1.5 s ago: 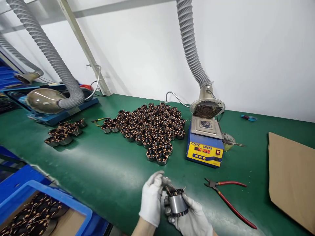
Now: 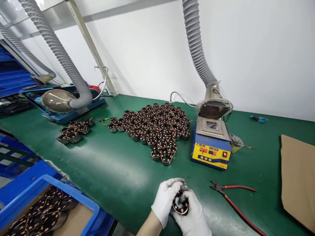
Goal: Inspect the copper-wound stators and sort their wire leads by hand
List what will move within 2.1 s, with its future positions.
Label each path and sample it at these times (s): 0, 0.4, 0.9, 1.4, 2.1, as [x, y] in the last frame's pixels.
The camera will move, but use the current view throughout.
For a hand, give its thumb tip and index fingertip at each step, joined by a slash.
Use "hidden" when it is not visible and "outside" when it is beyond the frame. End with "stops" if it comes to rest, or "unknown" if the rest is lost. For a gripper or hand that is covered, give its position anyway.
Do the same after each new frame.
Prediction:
left hand: [182, 183]/[182, 179] [175, 187]/[177, 187] [178, 185]/[176, 179] [177, 188]/[175, 181] [177, 186]/[180, 188]

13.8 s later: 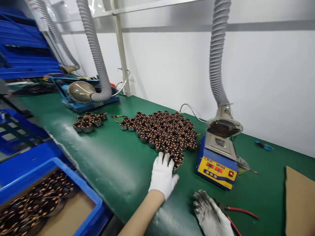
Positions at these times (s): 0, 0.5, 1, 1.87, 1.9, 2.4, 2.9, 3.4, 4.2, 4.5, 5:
copper-wound stator: [172, 163] [185, 219] [189, 227] [191, 213] [191, 213] [195, 212] [190, 218] [187, 217] [187, 218] stops
left hand: [177, 180]/[175, 166] outside/[190, 230] [193, 235]/[191, 230] [194, 201]/[191, 194] [192, 197]/[190, 192] [190, 225]/[187, 197] [187, 196]/[184, 195] [179, 184]/[180, 185] [185, 197]/[183, 193] [184, 201]/[182, 199] [189, 186]/[187, 184]
right hand: [209, 200]/[201, 192] [191, 214]/[193, 218] [199, 224]/[187, 209] [195, 211]/[184, 201] [195, 211]/[185, 203] [200, 205]/[183, 204] [193, 216]/[183, 205] [176, 221]/[182, 210] [176, 221]/[182, 210] [176, 219]/[183, 212] [176, 222]/[182, 212]

